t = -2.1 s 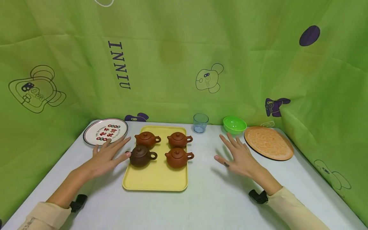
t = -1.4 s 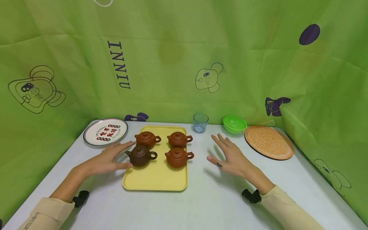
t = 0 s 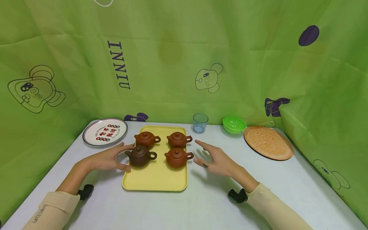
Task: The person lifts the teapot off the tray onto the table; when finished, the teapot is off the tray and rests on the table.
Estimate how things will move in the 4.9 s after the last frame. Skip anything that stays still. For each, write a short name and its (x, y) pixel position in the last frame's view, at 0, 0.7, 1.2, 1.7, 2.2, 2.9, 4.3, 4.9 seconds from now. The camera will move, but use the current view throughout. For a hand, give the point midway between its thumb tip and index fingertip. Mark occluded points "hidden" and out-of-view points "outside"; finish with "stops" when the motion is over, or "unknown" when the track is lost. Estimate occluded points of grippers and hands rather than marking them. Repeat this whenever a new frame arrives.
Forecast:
reddish-brown clay teapot: (177, 158) (177, 158) (177, 158) (177, 158) (177, 158) (177, 158) (178, 156) (184, 153)
right hand: (194, 150) (190, 151) (188, 157) (188, 157) (188, 157) (189, 157) (190, 153) (196, 150)

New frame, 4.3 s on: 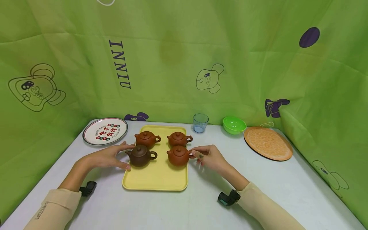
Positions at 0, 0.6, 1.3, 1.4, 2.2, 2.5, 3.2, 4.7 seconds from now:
reddish-brown clay teapot: (179, 156) (184, 153) (196, 149) (197, 149) (205, 145) (206, 144) (205, 142) (205, 141)
right hand: (191, 153) (197, 150) (208, 146) (209, 146) (216, 143) (218, 142) (216, 140) (216, 139)

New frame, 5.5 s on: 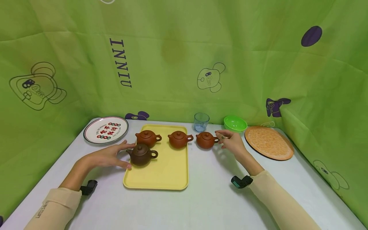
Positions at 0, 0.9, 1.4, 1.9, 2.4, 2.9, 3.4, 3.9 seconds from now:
right hand: (217, 134) (193, 137) (177, 146) (162, 152) (155, 155) (151, 155) stops

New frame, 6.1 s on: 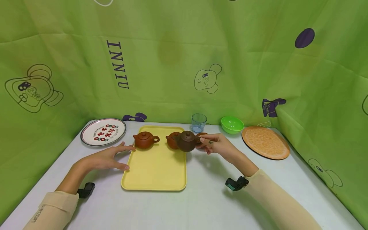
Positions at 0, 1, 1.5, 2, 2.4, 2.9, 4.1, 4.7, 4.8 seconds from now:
dark brown clay teapot: (187, 141) (212, 135) (224, 135) (230, 137) (230, 140) stops
right hand: (199, 140) (225, 135) (236, 135) (241, 137) (242, 140) stops

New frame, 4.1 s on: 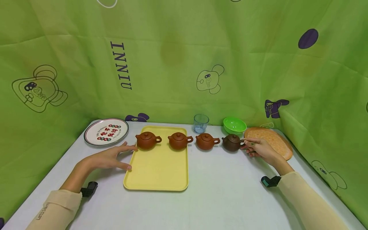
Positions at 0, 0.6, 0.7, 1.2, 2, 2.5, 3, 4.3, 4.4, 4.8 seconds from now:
right hand: (244, 141) (244, 141) (244, 141) (245, 137) (225, 135) (207, 139) (196, 136) (186, 139) stops

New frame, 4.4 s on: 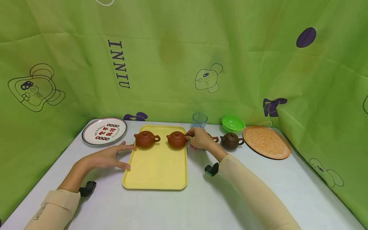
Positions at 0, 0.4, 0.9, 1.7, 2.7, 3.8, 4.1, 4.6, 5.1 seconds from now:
reddish-brown clay teapot: (177, 140) (177, 141) (177, 141) (177, 141) (179, 142) (196, 153) (202, 154) (213, 153) (223, 155)
right hand: (185, 138) (185, 140) (186, 142) (186, 143) (189, 140) (209, 149) (215, 151) (225, 149) (236, 151)

